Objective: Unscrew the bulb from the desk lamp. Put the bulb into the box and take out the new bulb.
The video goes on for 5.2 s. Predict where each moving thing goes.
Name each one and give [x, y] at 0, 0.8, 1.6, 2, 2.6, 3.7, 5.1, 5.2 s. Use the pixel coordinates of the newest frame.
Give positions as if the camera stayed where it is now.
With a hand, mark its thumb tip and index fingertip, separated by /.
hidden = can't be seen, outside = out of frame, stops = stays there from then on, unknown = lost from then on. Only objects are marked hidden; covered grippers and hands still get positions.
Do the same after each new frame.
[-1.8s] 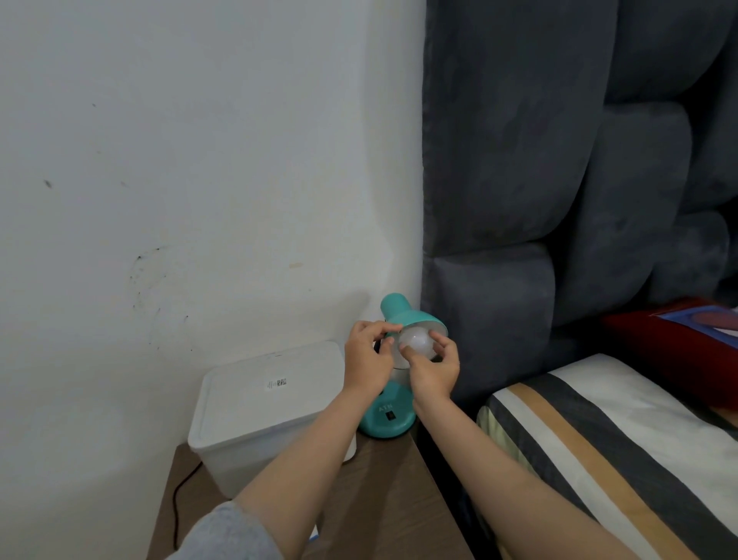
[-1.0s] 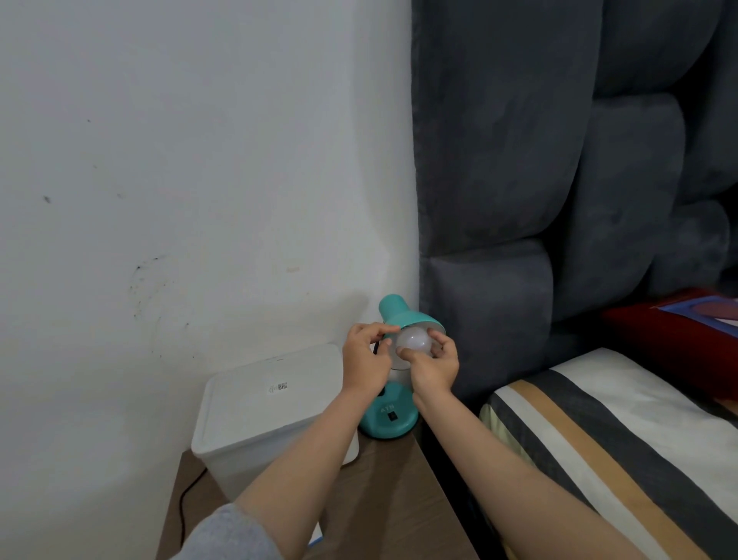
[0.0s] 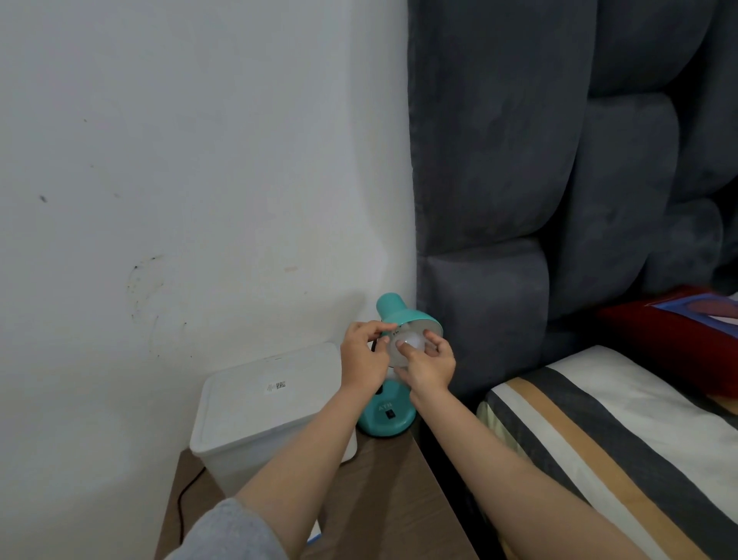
white light bulb (old): [408, 344] [413, 350] [357, 489] [346, 489] [333, 490] hidden hidden hidden
white light bulb (new): hidden hidden hidden hidden hidden [277, 512] [325, 526] hidden
blue and white bulb carton: [315, 532] [315, 532] [287, 514] [285, 507] [283, 508] [275, 542] [268, 542] [267, 540]
left hand: [385, 338]/[397, 326] [379, 341]/[391, 327] [277, 495]/[265, 479] [274, 501]/[268, 487] [275, 500]/[260, 483] [277, 536]/[254, 479] [272, 540]/[244, 496] [271, 539]/[248, 501]
right hand: [397, 342]/[421, 332] [396, 359]/[424, 340] [332, 500]/[362, 493] [322, 500]/[353, 491] [311, 500]/[320, 473] [288, 505]/[290, 465] [274, 491]/[277, 471] [277, 501]/[279, 488]

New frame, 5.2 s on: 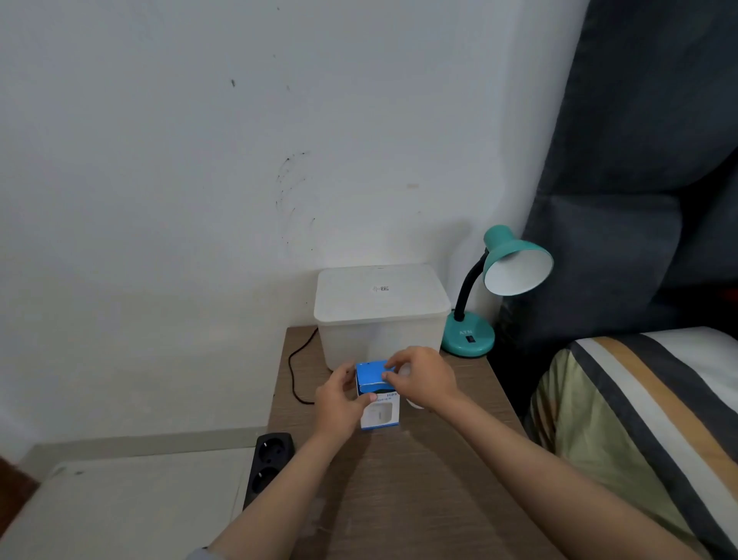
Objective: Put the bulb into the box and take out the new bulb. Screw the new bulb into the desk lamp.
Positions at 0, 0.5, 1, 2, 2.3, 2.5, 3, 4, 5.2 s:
white light bulb (new): hidden hidden hidden [522, 321] [532, 289] [527, 279] [521, 274] [515, 272] [512, 273]
blue and white bulb carton: [377, 394] [377, 393] [377, 391] [389, 369] stops
left hand: [374, 397]/[357, 367] [374, 397]/[361, 371] [375, 396]/[361, 373] [459, 327]/[449, 298] [492, 288]/[491, 262] [499, 270]/[504, 247] [502, 259]/[516, 251] [493, 261]/[510, 252] [488, 263]/[505, 256]
right hand: [384, 370]/[385, 363] [378, 378]/[383, 372] [381, 382]/[384, 374] [509, 333]/[521, 308] [517, 298]/[540, 277] [511, 291]/[534, 269] [508, 282]/[532, 263] [502, 281]/[524, 262] [497, 281]/[522, 269]

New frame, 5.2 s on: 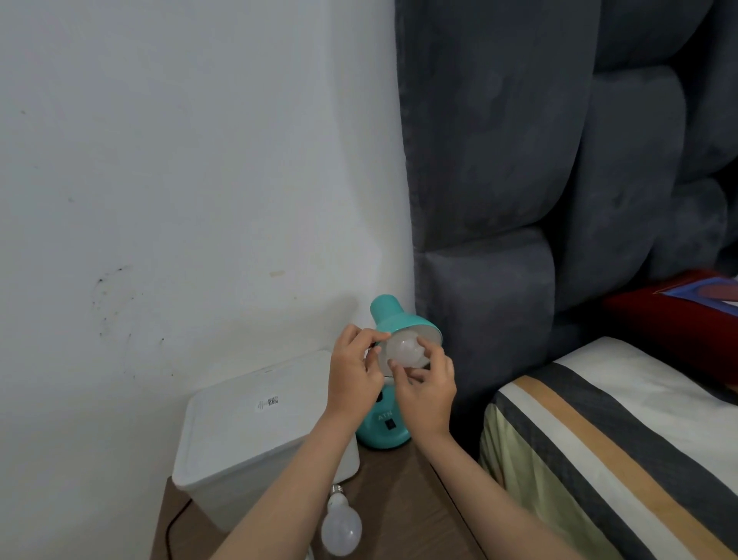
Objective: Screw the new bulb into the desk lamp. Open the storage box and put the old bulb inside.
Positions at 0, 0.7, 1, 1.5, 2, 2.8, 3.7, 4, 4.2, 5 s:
white storage box lid: [261, 413] [261, 413] [261, 413] [261, 413] [261, 413] [261, 413] [261, 413] [261, 413] [261, 413] [270, 401]
left hand: [374, 349]/[389, 337] [375, 348]/[390, 337] [377, 349]/[389, 338] [376, 349]/[389, 339] [377, 350]/[389, 339] [378, 348]/[389, 339] [384, 359]/[392, 336] [349, 412]/[331, 374] [279, 434]/[230, 402] [242, 452]/[196, 431]
right hand: [392, 363]/[415, 342] [396, 359]/[419, 338] [394, 361]/[415, 335] [394, 358]/[421, 338] [392, 365]/[416, 339] [393, 366]/[411, 338] [393, 370]/[419, 339] [351, 415]/[365, 386] [301, 435]/[326, 377] [289, 439]/[315, 395]

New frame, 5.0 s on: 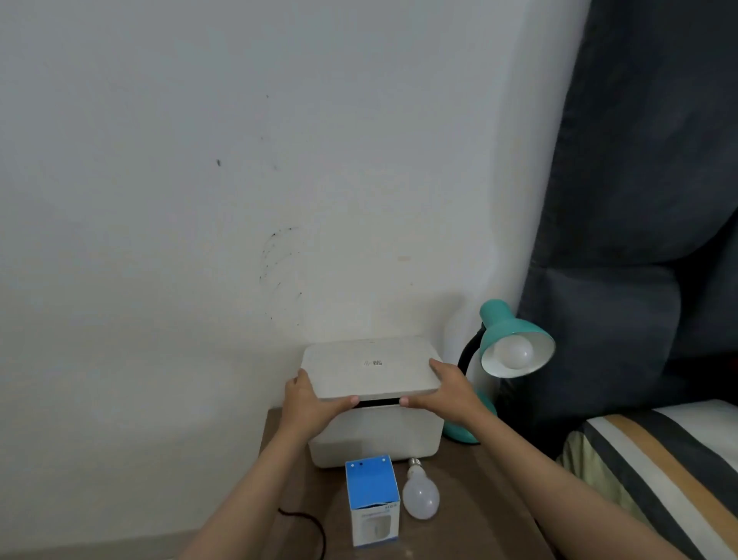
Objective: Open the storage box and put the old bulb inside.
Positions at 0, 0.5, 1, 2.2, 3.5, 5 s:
white light bulb (old): [420, 492] [420, 492] [420, 492] [420, 492] [385, 365] [394, 391]
white storage box lid: [372, 368] [371, 350] [399, 415] outside stops
left hand: [360, 401]/[318, 375] [363, 385]/[317, 357] [393, 505]/[315, 436] outside/[320, 503] [348, 403]/[308, 384] outside
right hand: [401, 402]/[422, 373] [401, 383]/[431, 349] [447, 501]/[484, 418] [447, 557]/[463, 524] [389, 370]/[387, 352] outside

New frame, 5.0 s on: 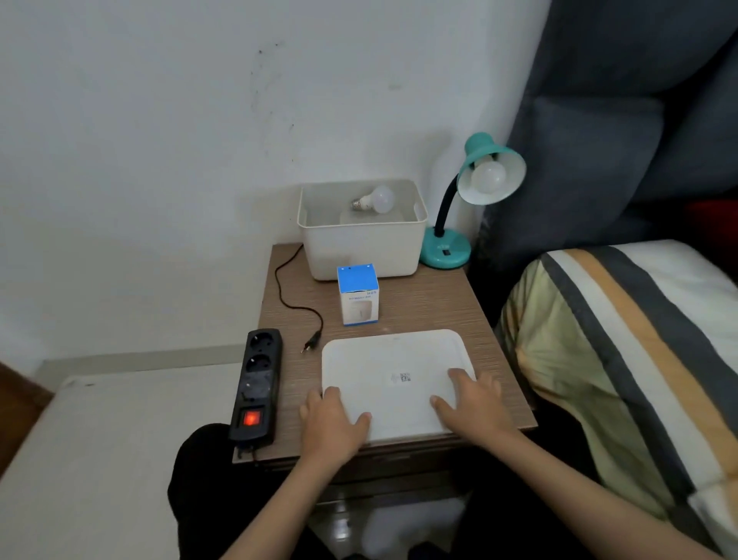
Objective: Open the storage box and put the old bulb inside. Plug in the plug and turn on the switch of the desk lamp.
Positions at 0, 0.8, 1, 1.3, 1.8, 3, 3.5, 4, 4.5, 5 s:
white storage box lid: [398, 383] [375, 230] [368, 210] [366, 210] [362, 208] stops
black lamp plug with cord: [312, 342] [312, 342] [312, 342] [312, 342] [312, 342] [312, 342] [311, 345] [302, 344] [272, 326] [263, 338]
left hand: [367, 409]/[339, 395] [335, 241]/[310, 226] [332, 212]/[309, 201] [332, 206]/[315, 200] [327, 207]/[310, 202] [323, 229]/[310, 218] [277, 379]/[256, 357] [273, 373]/[247, 348] stops
right hand: [433, 394]/[453, 368] [406, 230]/[423, 213] [391, 208]/[405, 210] [386, 203]/[400, 200] [382, 203]/[396, 195] [359, 224]/[363, 212] [313, 336]/[311, 333] [299, 331]/[298, 323] [267, 324]/[264, 319] [258, 340]/[258, 337]

